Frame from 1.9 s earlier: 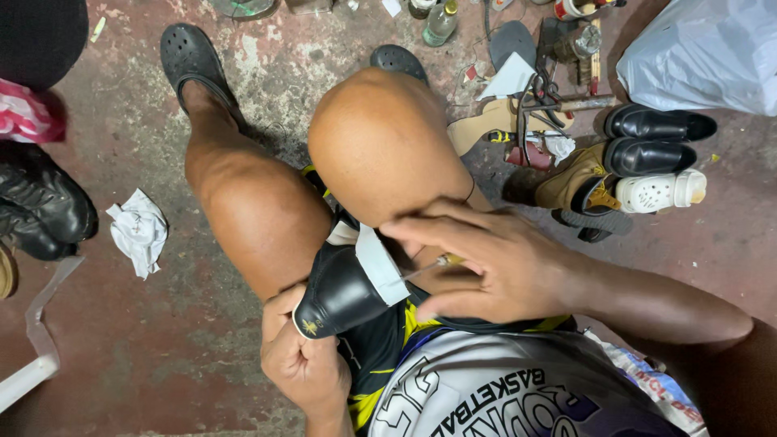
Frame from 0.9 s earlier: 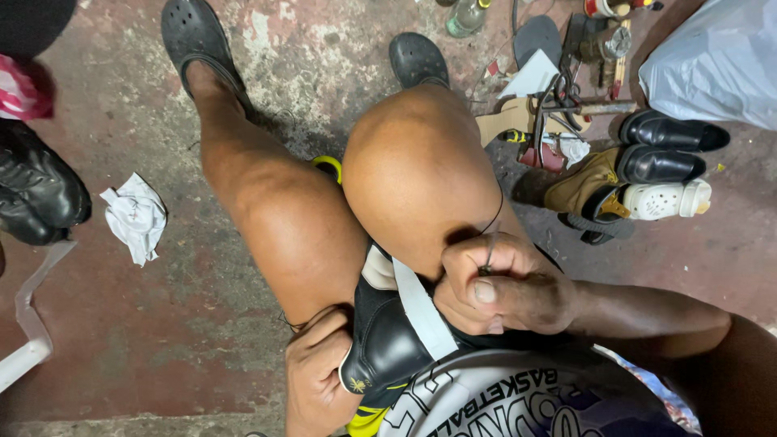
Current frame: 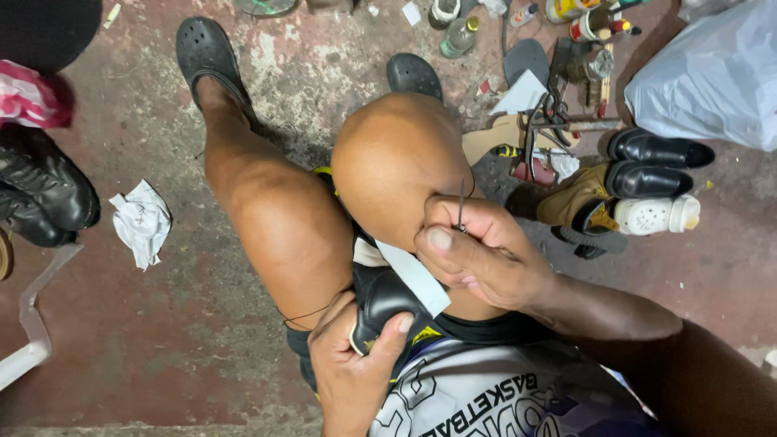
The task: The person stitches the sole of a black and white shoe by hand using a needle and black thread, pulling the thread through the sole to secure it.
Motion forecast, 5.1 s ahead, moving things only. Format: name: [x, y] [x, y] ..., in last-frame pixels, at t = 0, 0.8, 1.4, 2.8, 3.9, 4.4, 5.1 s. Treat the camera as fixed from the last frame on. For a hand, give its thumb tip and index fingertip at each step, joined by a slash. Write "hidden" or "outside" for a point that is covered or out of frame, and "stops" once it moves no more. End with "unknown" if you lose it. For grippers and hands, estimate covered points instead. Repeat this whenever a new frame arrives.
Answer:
black and white sneaker: [391, 289] [362, 280] [368, 278] [364, 268] [379, 278] [380, 270] [374, 259]
wooden-handled stitching awl: [460, 228] [467, 330] [469, 332] [441, 281] [496, 255] [500, 244] [485, 249]
black thread: [471, 188] [483, 207] [483, 207] [483, 207] [292, 324] [300, 323] [468, 182]
left hand: [410, 317]/[385, 315] [312, 372]/[319, 289] [325, 365]/[326, 285] [413, 323]/[372, 262] [359, 348]/[341, 336] [360, 335]/[341, 314] [358, 299]/[364, 308]
right hand: [441, 237]/[456, 259] [430, 338]/[392, 334] [437, 341]/[396, 341] [467, 289]/[445, 284] [471, 276]/[471, 271] [471, 269]/[471, 266] [466, 278]/[456, 269]

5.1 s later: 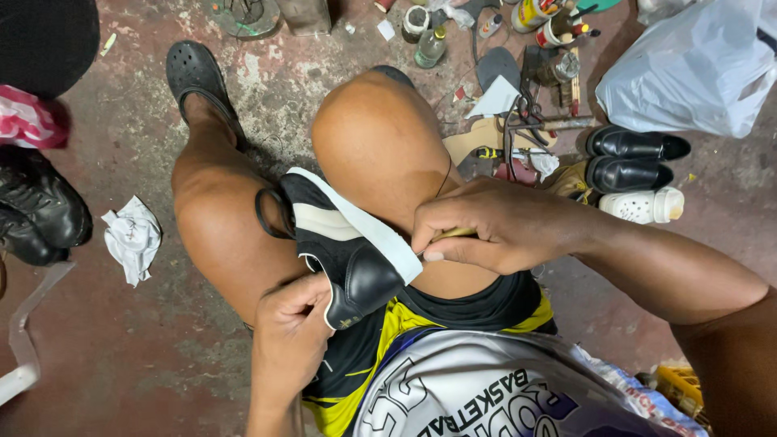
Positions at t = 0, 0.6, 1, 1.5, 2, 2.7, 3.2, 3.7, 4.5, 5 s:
black and white sneaker: [348, 249] [348, 245] [345, 238] [343, 239] [345, 238] [342, 238] [341, 231] [343, 218] stops
wooden-handled stitching awl: [452, 233] [451, 234] [451, 229] [450, 232] [436, 246] [415, 265] [426, 244] [466, 237] [443, 276] [424, 281]
black thread: [444, 180] [447, 183] [446, 181] [447, 183] [439, 186] [437, 194] [446, 192] [426, 285] [385, 307] [394, 309]
left hand: [337, 292]/[343, 300] [354, 287]/[365, 291] [357, 290]/[363, 297] [373, 291]/[371, 294] [371, 288]/[367, 289] [365, 293]/[371, 273] [367, 295]/[371, 277] [284, 320]/[273, 309] [351, 306]/[334, 289] [429, 321]/[387, 238]
right hand: [435, 261]/[426, 254] [432, 259]/[424, 253] [431, 258]/[426, 253] [432, 261]/[427, 254] [428, 263]/[423, 252] [425, 282]/[426, 256] [426, 273]/[453, 223] [448, 270]/[492, 227] [414, 307]/[396, 274] [412, 301]/[412, 288]

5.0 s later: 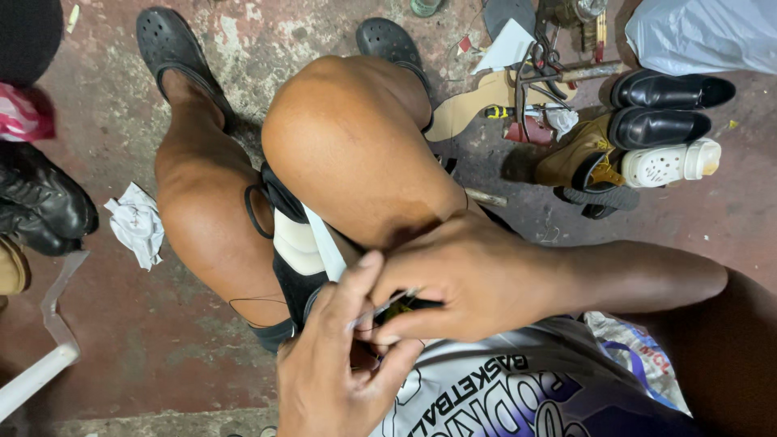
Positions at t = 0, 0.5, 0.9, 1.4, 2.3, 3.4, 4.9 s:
black and white sneaker: [303, 243] [303, 243] [303, 243] [303, 243] [337, 268] [320, 263] [327, 267]
wooden-handled stitching awl: [407, 299] [421, 289] [431, 281] [443, 273] [473, 244] [453, 260] [434, 235]
black thread: [386, 310] [426, 263] [427, 244] [388, 225] [277, 363] [440, 292] [387, 170]
left hand: [417, 334]/[362, 254] [435, 338]/[355, 252] [436, 326]/[347, 237] [277, 344]/[273, 325] [298, 327]/[286, 366] [331, 307]/[315, 331] [353, 309]/[353, 323]

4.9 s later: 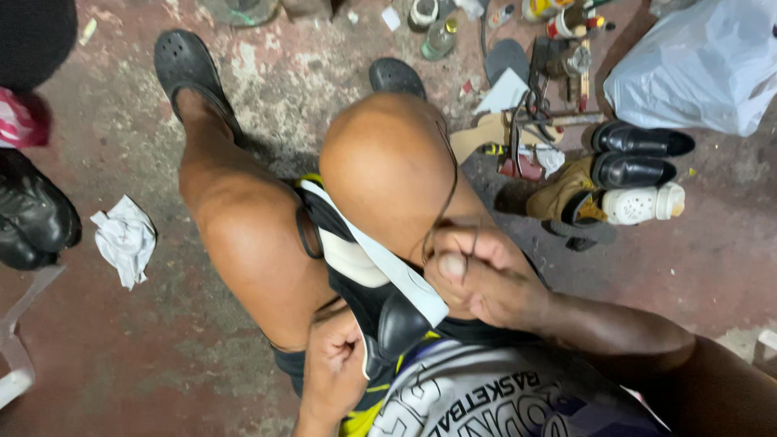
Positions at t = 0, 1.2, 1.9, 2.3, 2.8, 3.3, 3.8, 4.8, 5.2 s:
black and white sneaker: [370, 282] [353, 276] [351, 267] [347, 277] [344, 272] [339, 268] [350, 277] [363, 271] [358, 272]
wooden-handled stitching awl: [469, 257] [474, 363] hidden hidden hidden hidden [475, 292] [482, 288] hidden
black thread: [449, 194] [494, 276] [494, 276] [494, 276] [494, 276] [494, 276] [240, 408] [276, 361] [284, 348]
left hand: [376, 328]/[374, 342] [330, 386]/[353, 322] [354, 368]/[361, 321] [403, 362]/[383, 322] [411, 358]/[390, 316] [411, 351]/[391, 312] [260, 395]/[258, 399] [367, 333]/[366, 343] [370, 341]/[379, 345]
right hand: [449, 264]/[459, 284] [439, 369]/[404, 365] [459, 343]/[418, 337] [457, 326]/[429, 323] [463, 328]/[431, 314] [447, 322]/[440, 320] [459, 313]/[454, 310] [468, 307]/[460, 303] [458, 307]/[455, 302]

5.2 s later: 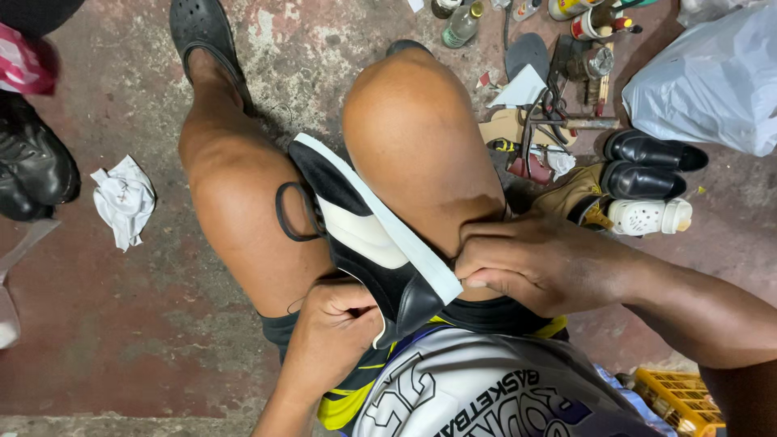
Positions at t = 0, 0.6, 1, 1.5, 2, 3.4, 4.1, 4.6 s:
black and white sneaker: [370, 240] [371, 236] [364, 236] [364, 242] [351, 240] [356, 224] stops
wooden-handled stitching awl: hidden hidden hidden hidden [471, 249] [496, 291] hidden hidden
black thread: [295, 303] [302, 301] [297, 298] [292, 305] [459, 256] [512, 224] [491, 239] [472, 237]
left hand: [376, 312]/[385, 317] [372, 312]/[373, 321] [368, 311]/[366, 319] [364, 315]/[361, 324] [353, 313]/[355, 317] [392, 330]/[390, 275] [490, 360]/[406, 244] [493, 356]/[408, 238]
right hand: [473, 282]/[470, 278] [475, 278]/[471, 276] [469, 283]/[464, 275] [459, 302]/[469, 273] [450, 303]/[503, 247] [482, 326]/[485, 324] unknown

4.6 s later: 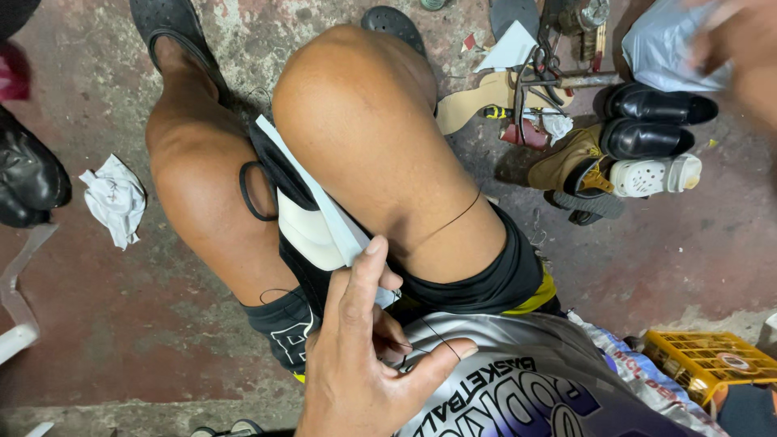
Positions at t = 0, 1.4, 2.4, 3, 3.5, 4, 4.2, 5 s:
black and white sneaker: [316, 225] [324, 240] [333, 240] [340, 244] [330, 234] [347, 245] [346, 239] [324, 220]
wooden-handled stitching awl: hidden [441, 270] [422, 253] [486, 250] [402, 319] [443, 258] [454, 242] [495, 290]
black thread: [443, 227] [467, 213] [249, 295] [260, 292] [437, 218] [457, 191] [462, 189] [466, 195]
left hand: [468, 350]/[369, 236] [299, 310]/[290, 291] [341, 309]/[322, 323] [340, 318]/[359, 295] [355, 318]/[356, 314] [359, 309]/[344, 333] [354, 299]/[339, 329] [314, 331]/[326, 269]
right hand: [690, 66]/[654, 62] [405, 318]/[383, 236] [407, 327]/[386, 238] [448, 280]/[468, 274] [366, 321]/[406, 309] [408, 283]/[436, 285] [418, 258]/[441, 274] [461, 290]/[434, 273]

